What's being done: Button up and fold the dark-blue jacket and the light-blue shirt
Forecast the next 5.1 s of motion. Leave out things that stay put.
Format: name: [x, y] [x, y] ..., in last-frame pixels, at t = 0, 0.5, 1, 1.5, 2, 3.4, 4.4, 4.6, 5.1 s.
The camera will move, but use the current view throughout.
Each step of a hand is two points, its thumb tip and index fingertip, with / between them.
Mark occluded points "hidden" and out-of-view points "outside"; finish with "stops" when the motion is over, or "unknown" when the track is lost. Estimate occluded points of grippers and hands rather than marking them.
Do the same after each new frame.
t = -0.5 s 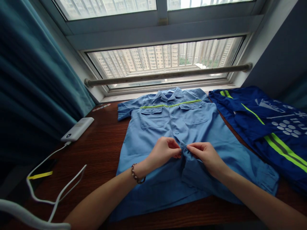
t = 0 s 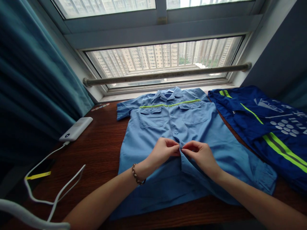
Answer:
light-blue shirt: [177, 141] [178, 140] [179, 139] [179, 139] [179, 139] [181, 147] [188, 151] stops
left hand: [185, 146]/[183, 149] [183, 143]/[178, 146] [181, 145]/[174, 143] [183, 148]/[176, 144] [185, 151]/[180, 149] [169, 197]/[171, 201] [197, 202]/[192, 206] [196, 195]/[193, 196] [198, 188]/[194, 187]
right hand: [182, 149]/[182, 150] [183, 147]/[181, 147] [182, 148]/[184, 148] [184, 148]/[185, 148] [184, 147]/[185, 148] [207, 179]/[204, 180] [226, 175]/[216, 171] [221, 176]/[212, 177] [202, 186]/[198, 186]

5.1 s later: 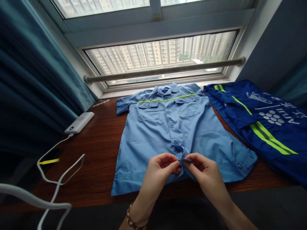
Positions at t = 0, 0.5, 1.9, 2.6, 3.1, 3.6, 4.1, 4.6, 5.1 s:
light-blue shirt: [174, 133] [173, 133] [174, 133] [175, 135] [170, 136] [171, 141] [171, 141] [171, 141] [169, 133]
left hand: [181, 162]/[179, 163] [181, 163]/[181, 166] [178, 160]/[175, 161] [105, 190]/[107, 183] [101, 190]/[100, 179] [131, 210]/[148, 197] [142, 199]/[151, 198] [142, 106]/[140, 102] [130, 106]/[123, 105]
right hand: [184, 161]/[183, 162] [186, 160]/[184, 158] [181, 157]/[182, 161] [248, 168]/[242, 154] [252, 160]/[250, 157] [212, 206]/[204, 184] outside/[180, 220] [197, 96]/[205, 93] [203, 90]/[202, 93]

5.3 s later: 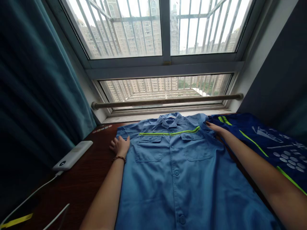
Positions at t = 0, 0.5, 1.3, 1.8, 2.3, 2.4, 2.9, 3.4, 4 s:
light-blue shirt: [176, 170] [176, 170] [176, 171] [176, 170] [176, 171] [176, 170] [175, 168] [175, 168] [173, 161]
left hand: [128, 137]/[121, 137] [120, 139]/[117, 142] [117, 137]/[114, 137] [121, 135]/[120, 135] [153, 128]/[152, 127] [156, 132]/[156, 127] [156, 128]/[155, 123] unknown
right hand: [201, 126]/[200, 125] [194, 126]/[195, 127] [193, 120]/[191, 116] [213, 137]/[205, 132] [207, 152]/[200, 146] [204, 150]/[199, 143] [196, 125]/[196, 119] [200, 121]/[206, 119] [209, 102]/[210, 100]

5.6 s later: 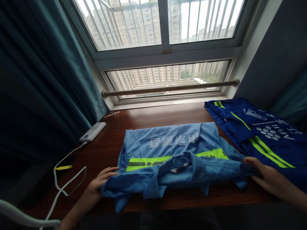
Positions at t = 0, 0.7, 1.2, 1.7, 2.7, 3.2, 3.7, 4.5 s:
right hand: [251, 175]/[243, 164] [245, 144]/[238, 140] [240, 199]/[220, 168] [197, 160]/[202, 163] [197, 161]/[197, 155] outside/[121, 209] [137, 190]/[137, 177] unknown

